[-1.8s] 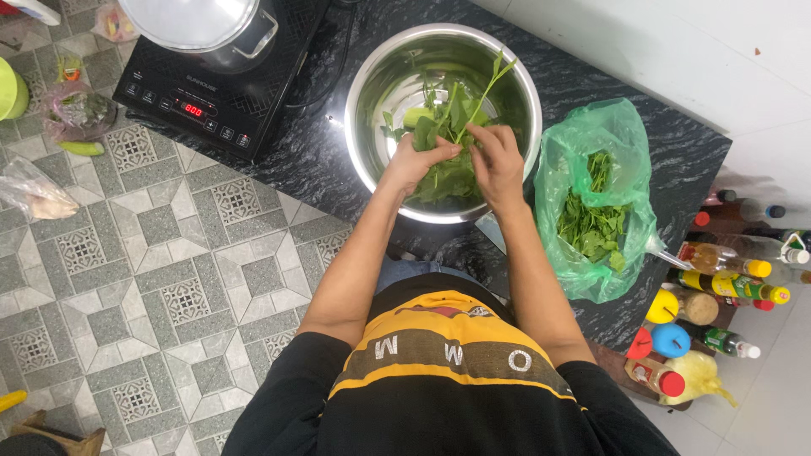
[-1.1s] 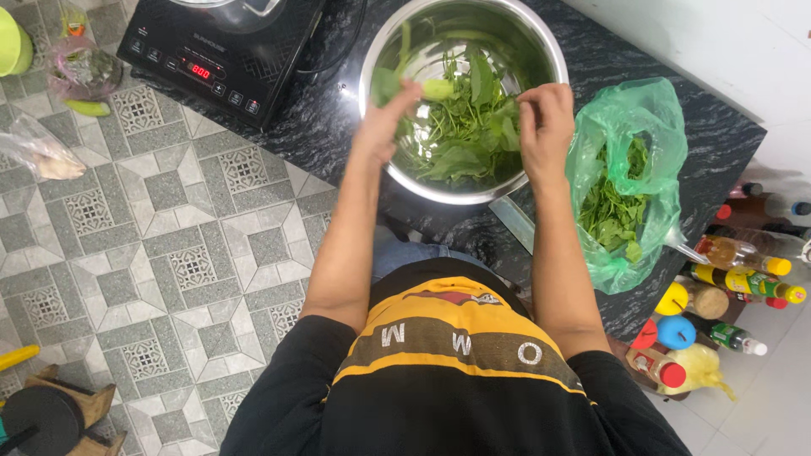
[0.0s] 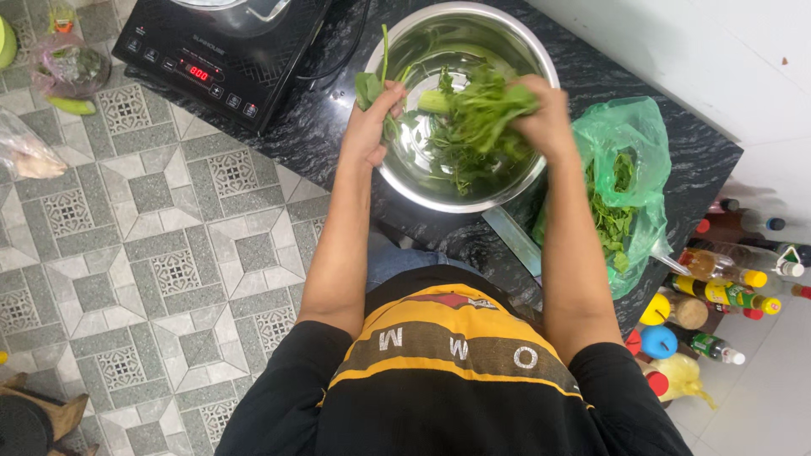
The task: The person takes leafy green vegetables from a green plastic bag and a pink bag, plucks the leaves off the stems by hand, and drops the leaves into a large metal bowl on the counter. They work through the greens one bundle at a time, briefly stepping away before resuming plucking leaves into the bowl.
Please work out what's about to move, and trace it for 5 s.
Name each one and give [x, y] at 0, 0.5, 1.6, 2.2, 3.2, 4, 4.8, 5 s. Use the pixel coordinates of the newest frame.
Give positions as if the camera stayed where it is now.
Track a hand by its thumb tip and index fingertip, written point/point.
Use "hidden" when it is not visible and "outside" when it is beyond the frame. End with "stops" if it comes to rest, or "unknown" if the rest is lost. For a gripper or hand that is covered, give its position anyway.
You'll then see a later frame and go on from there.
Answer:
bunch of leafy green stems: [375, 89] [425, 93] [572, 213] [575, 217] [549, 167] [458, 116] [433, 106] [420, 91]
pile of plucked green leaves: [487, 111] [467, 146] stops
curved leafy green stalk: hidden hidden [595, 233] [642, 235] [626, 164] [548, 129] [511, 112] [499, 105]
left hand: [399, 88]/[397, 91] [447, 98]/[459, 97] [577, 229]/[594, 219] [579, 231]/[592, 228] [573, 188]/[572, 187] [475, 145]/[478, 145] [455, 130]/[457, 128] [443, 112]/[444, 110]
right hand: [500, 118]/[504, 91] [476, 128]/[487, 101] [581, 232]/[586, 235] [650, 241]/[644, 241] [567, 213]/[580, 212] [560, 142]/[573, 126] [551, 102]/[538, 107] [541, 113]/[528, 119]

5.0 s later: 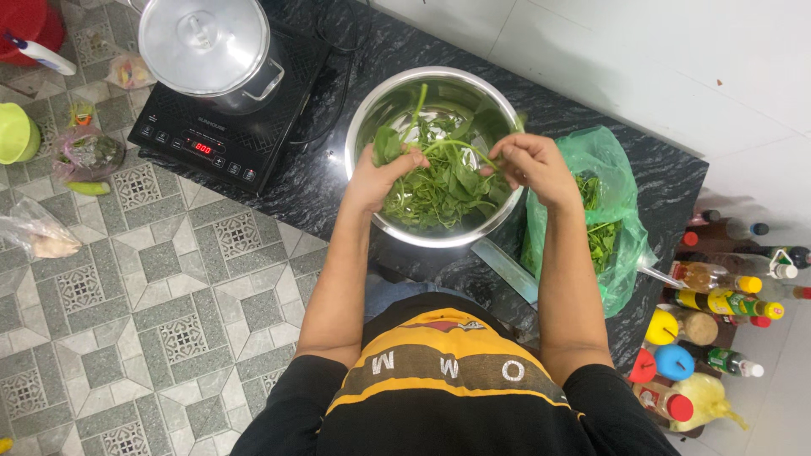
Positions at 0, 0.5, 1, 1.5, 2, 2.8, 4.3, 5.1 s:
bunch of leafy green stems: [395, 142] [381, 132] [400, 141] [412, 149] [401, 144] [509, 176] [466, 166] [425, 158]
curved leafy green stalk: [466, 147] [473, 132] [473, 126] [479, 138] [463, 95] hidden hidden hidden
long leafy green stalk: hidden hidden hidden hidden hidden [580, 247] [546, 131] [493, 129]
left hand: [418, 158]/[419, 155] [406, 142]/[407, 139] [427, 153]/[430, 153] [437, 163]/[439, 161] [423, 156]/[423, 153] [528, 183]/[520, 191] [493, 191]/[493, 186] [455, 182]/[451, 179]
right hand: [504, 149]/[494, 156] [502, 159]/[494, 164] [524, 130]/[516, 134] [521, 128]/[515, 132] [454, 172]/[447, 161] [579, 264]/[583, 260] [524, 168]/[530, 160] [546, 133]/[547, 127]

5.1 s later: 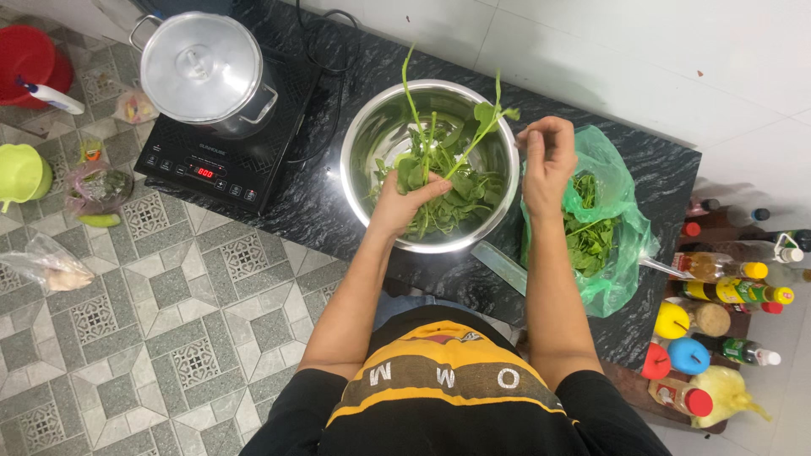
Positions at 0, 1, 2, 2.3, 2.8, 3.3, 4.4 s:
bunch of leafy green stems: [416, 165] [410, 163] [419, 154] [459, 163] [494, 187] [522, 205] [410, 161]
long leafy green stalk: [479, 132] [463, 148] [446, 125] hidden hidden hidden hidden
thin leafy green stalk: hidden hidden hidden hidden [616, 225] [584, 240] [471, 163]
left hand: [446, 186]/[442, 184] [433, 176]/[432, 174] [428, 166]/[428, 170] [467, 174]/[461, 182] [505, 197]/[500, 205] [544, 230]/[551, 217] [438, 169]/[436, 169]
right hand: [529, 132]/[530, 126] [495, 139]/[494, 131] [455, 170]/[459, 152] [511, 221]/[508, 213] [608, 238]/[611, 232] [625, 253]/[626, 247] [504, 164]/[498, 163]

